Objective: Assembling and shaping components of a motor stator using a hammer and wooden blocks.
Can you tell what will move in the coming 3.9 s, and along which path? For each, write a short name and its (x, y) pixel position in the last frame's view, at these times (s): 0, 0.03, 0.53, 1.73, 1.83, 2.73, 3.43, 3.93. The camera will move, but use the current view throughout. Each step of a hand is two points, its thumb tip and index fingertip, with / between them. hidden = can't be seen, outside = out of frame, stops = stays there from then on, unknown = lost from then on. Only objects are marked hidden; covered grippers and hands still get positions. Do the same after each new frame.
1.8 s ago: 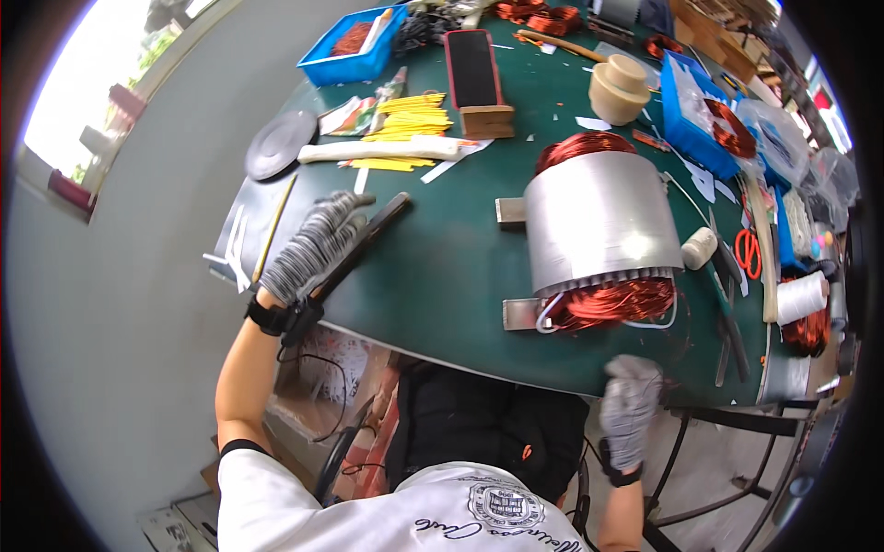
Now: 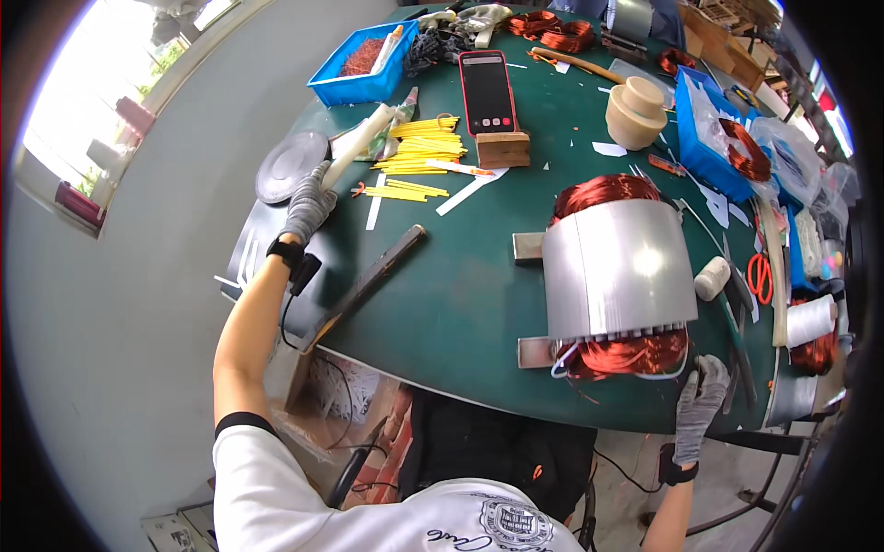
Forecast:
metal roller stand: (535, 351) (535, 351) (535, 351) (590, 342) (588, 340) (533, 339) stops
black-wrapped wooden stick: (367, 283) (367, 283) (367, 283) (367, 283) (367, 283) (367, 283) (367, 283) (450, 343)
white-headed mallet with green handle: (731, 326) (731, 326) (731, 326) (731, 326) (731, 326) (731, 326) (738, 314) (688, 400)
long cream plastic stick: (356, 144) (351, 146) (336, 178) stops
left hand: (326, 195)/(329, 166) (325, 196)/(327, 167) (438, 377)/(429, 321) (541, 323)/(543, 284) (538, 327)/(538, 287) (604, 370)/(627, 366) (341, 336)/(326, 306) (454, 440)/(468, 407)
right hand: (698, 377)/(700, 364) (697, 374)/(699, 361) (688, 361)/(691, 344) (724, 362)/(722, 333) (737, 381)/(740, 355) (617, 434)/(599, 433) (747, 348)/(760, 338) (683, 447)/(697, 422)

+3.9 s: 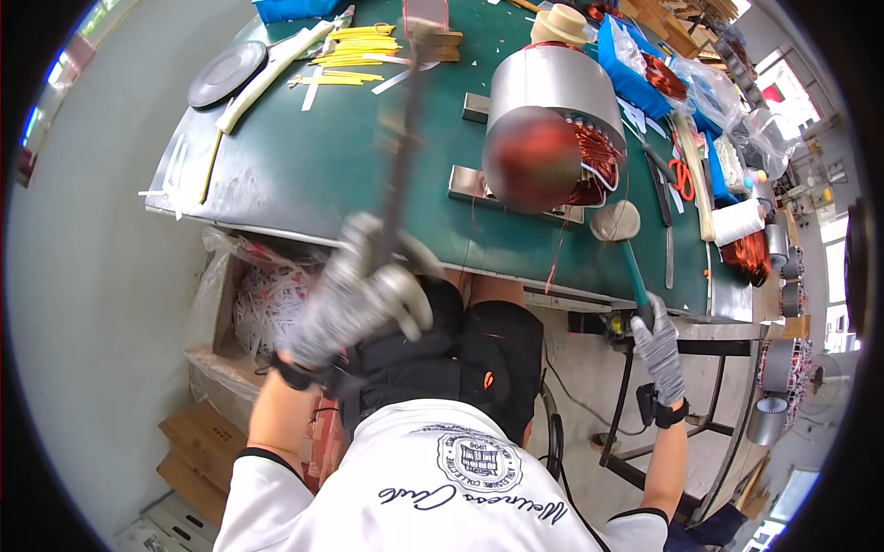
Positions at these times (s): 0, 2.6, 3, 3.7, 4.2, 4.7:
black-wrapped wooden stick: (403, 152) (522, 244) (607, 114) (455, 130) (555, 244) (533, 240)
white-headed mallet with green handle: (631, 265) (717, 369) (670, 228) (686, 211) hidden (741, 362)
left hand: (415, 268)/(421, 244) (503, 309)/(510, 326) (510, 205)/(511, 128) (494, 215)/(479, 187) (545, 302)/(557, 325) (525, 296)/(530, 318)
right hand: (636, 318)/(643, 294) (686, 354)/(678, 344) (615, 251)/(623, 246) (660, 247)/(658, 232) (820, 351)/(831, 305) (671, 334)/(673, 340)

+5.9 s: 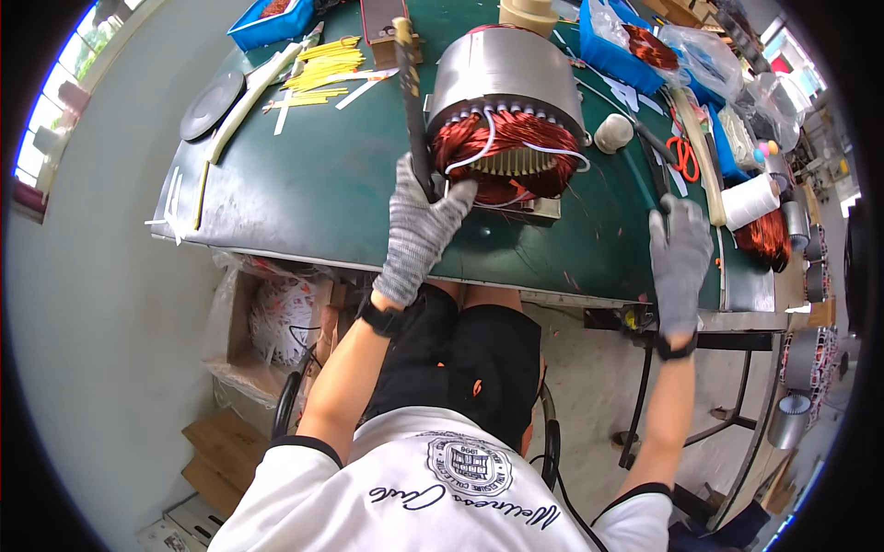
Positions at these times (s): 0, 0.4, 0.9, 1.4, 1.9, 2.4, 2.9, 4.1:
black-wrapped wooden stick: (413, 108) (443, 124) (449, 121) (459, 128) (452, 123) (385, 200) (503, 56) (541, 242)
white-headed mallet with green handle: (637, 177) (641, 199) (641, 199) (641, 199) (641, 199) (641, 199) (641, 199) hidden
left hand: (469, 184)/(435, 156) (463, 201)/(454, 176) (465, 205)/(459, 192) (461, 217)/(462, 197) (464, 210)/(467, 195) (358, 276)/(355, 258) (486, 159)/(449, 94) (527, 303)/(548, 331)
right hand: (655, 219)/(660, 214) (535, 193)/(537, 185) (529, 208)/(526, 174) (540, 274)/(537, 259) (504, 226)/(511, 219) (641, 331)/(652, 296) (556, 167)/(588, 99) unknown

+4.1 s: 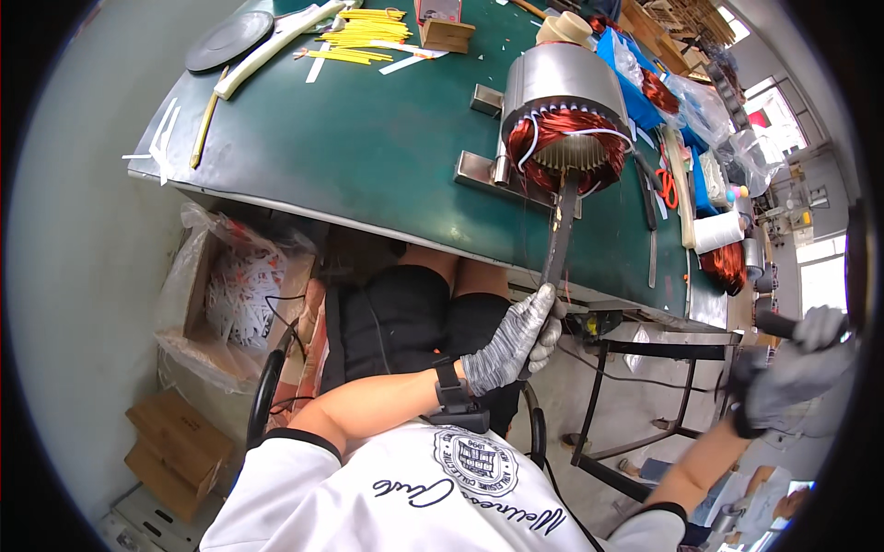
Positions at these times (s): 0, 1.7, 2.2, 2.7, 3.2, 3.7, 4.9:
black-wrapped wooden stick: (561, 235) (537, 241) (505, 225) (609, 114) (490, 66) (489, 246) (561, 234)
white-headed mallet with green handle: (815, 333) (794, 354) (630, 255) (638, 258) (638, 258) (636, 242) (786, 318)
left hand: (546, 287)/(559, 314) (515, 285)/(523, 321) (488, 282)/(484, 241) (538, 136)/(542, 91) (568, 139)/(535, 93) (486, 342)/(488, 328) (543, 292)/(544, 323)
right hand: (800, 315)/(791, 338) (728, 315)/(716, 311) (626, 295)/(641, 286) (580, 170)/(607, 144) (536, 286)/(580, 250) (633, 272)/(647, 255) (753, 305)/(752, 280)

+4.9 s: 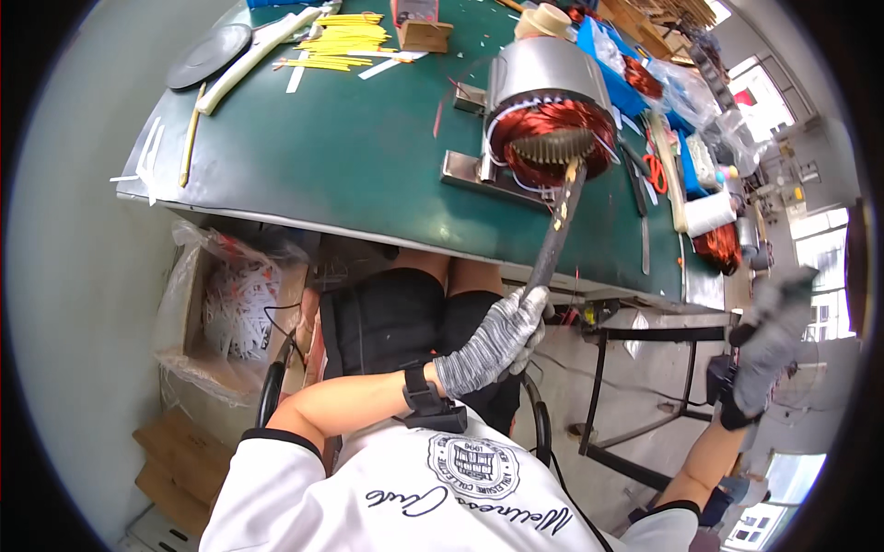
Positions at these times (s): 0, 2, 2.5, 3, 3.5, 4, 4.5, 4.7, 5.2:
motor stator with copper windings: (550, 112) (550, 112) (550, 112) (550, 112) (540, 123) (479, 76) (483, 63) stops
metal roller stand: (466, 170) (466, 170) (466, 170) (466, 170) (451, 174) (395, 98) (389, 184) stops
black-wrapped wooden stick: (557, 229) (486, 216) (565, 328) (645, 241) stops
white-headed mallet with green handle: (787, 297) (573, 239) (625, 321) (639, 199) (646, 185) stops
long metal pick with ring handle: hidden hidden hidden hidden (573, 45) (573, 45) (576, 86) (589, 103) (599, 167)
left hand: (539, 285)/(542, 316) (482, 276)/(489, 302) (519, 385)/(520, 359) (520, 277)/(528, 270) (509, 178)/(532, 200) (401, 81)/(404, 107) (294, 240)/(303, 217) (238, 322)/(202, 266) (397, 131)/(394, 130)
right hand: (753, 287)/(750, 261) (628, 320)/(613, 318) (561, 338)/(576, 318) (636, 228)/(650, 216) (543, 237)/(534, 233) (386, 243)/(391, 255) (559, 182)/(560, 168) (544, 258)/(557, 201) (569, 301)/(568, 290)

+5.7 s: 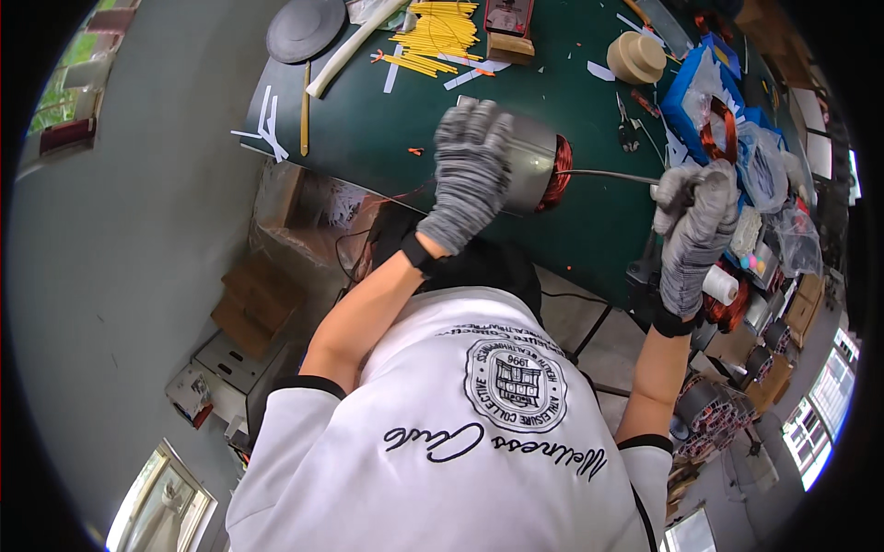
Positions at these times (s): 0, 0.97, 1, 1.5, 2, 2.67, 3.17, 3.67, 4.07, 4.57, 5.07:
motor stator with copper windings: (514, 163) (505, 156) (502, 155) (457, 158) (499, 155) (495, 163) (510, 167) (510, 167) (510, 167) (495, 165) (495, 155)
long metal pick with ring handle: (615, 174) (646, 122) (638, 119) (469, 108) (620, 128) (586, 247) (613, 168) (586, 138) (574, 141) (597, 161) (506, 110)
left hand: (495, 147)/(494, 111) (540, 173)/(544, 136) (551, 175)/(554, 140) (571, 186)/(573, 155) (528, 190)/(528, 149) (459, 132)/(461, 148) (497, 150)/(496, 123) (503, 152)/(499, 119) (502, 155)/(498, 121) (458, 155)/(455, 124) (549, 189)/(558, 160)
right hand: (718, 172)/(688, 184) (752, 152)/(728, 169) (771, 152)/(745, 168) (496, 41)/(518, 78) (732, 104)/(709, 92) (544, 161)/(555, 182) (706, 149)/(655, 166) (652, 75)/(617, 112) (603, 82)/(583, 115) (661, 141)/(640, 160) (580, 39)/(554, 76)

